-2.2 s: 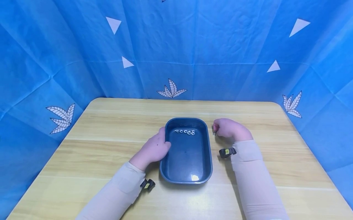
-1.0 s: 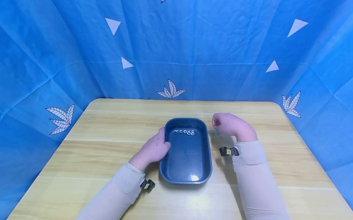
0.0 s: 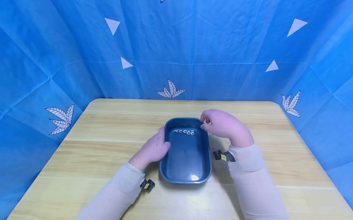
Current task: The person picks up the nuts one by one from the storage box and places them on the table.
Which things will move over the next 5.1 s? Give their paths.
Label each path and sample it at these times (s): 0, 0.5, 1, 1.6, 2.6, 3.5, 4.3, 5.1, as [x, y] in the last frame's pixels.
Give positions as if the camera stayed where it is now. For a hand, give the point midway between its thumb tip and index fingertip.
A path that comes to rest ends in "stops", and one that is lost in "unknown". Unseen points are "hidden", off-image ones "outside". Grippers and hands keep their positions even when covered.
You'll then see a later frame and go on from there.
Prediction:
silver hex nut: [189, 133] [189, 133] [189, 133] hidden [188, 134] [187, 140] hidden hidden
right hand: [200, 124] [192, 124] [186, 125] [181, 129] [184, 136] [186, 141] [189, 143] [186, 142]

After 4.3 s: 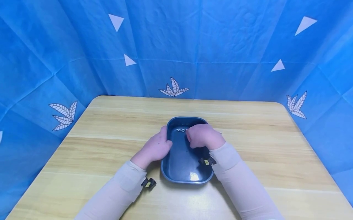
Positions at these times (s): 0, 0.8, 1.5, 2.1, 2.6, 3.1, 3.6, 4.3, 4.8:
silver hex nut: hidden hidden hidden [198, 132] [206, 128] [212, 126] [219, 125] [225, 127] [226, 130]
right hand: [191, 143] [188, 142] [191, 139] [199, 134] [206, 129] [213, 127] [219, 126] [225, 128] [226, 132]

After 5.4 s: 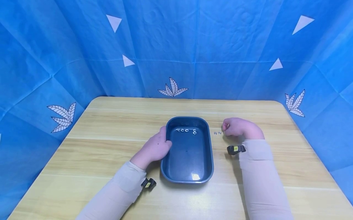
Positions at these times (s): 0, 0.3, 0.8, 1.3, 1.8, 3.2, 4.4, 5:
right hand: [225, 133] [225, 133] [223, 133] [222, 131] [223, 127] [213, 121] [193, 121] [188, 123]

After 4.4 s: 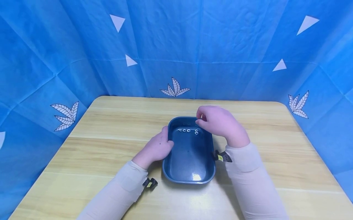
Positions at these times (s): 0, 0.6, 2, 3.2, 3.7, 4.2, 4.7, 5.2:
silver hex nut: [189, 130] [189, 130] [189, 131] [191, 139] hidden hidden hidden hidden
right hand: [195, 121] [190, 123] [189, 136] [190, 139] [192, 142] [190, 141] [189, 138] [191, 135]

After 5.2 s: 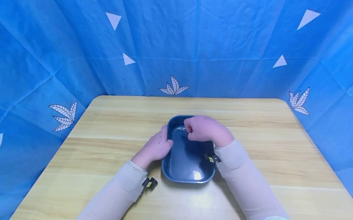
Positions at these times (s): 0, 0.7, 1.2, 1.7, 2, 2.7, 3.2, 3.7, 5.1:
silver hex nut: hidden [197, 127] [203, 125] [209, 124] [212, 124] [223, 122] [227, 123] [231, 124] [231, 130]
right hand: [190, 134] [198, 129] [203, 127] [209, 124] [212, 125] [224, 123] [228, 124] [232, 125] [235, 132]

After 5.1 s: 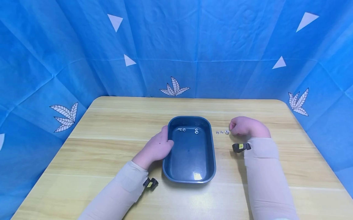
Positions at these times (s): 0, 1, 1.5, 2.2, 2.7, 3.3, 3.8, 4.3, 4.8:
right hand: [235, 132] [234, 133] [229, 128] [227, 123] [225, 122] [221, 121] [216, 122] [210, 122] [205, 122]

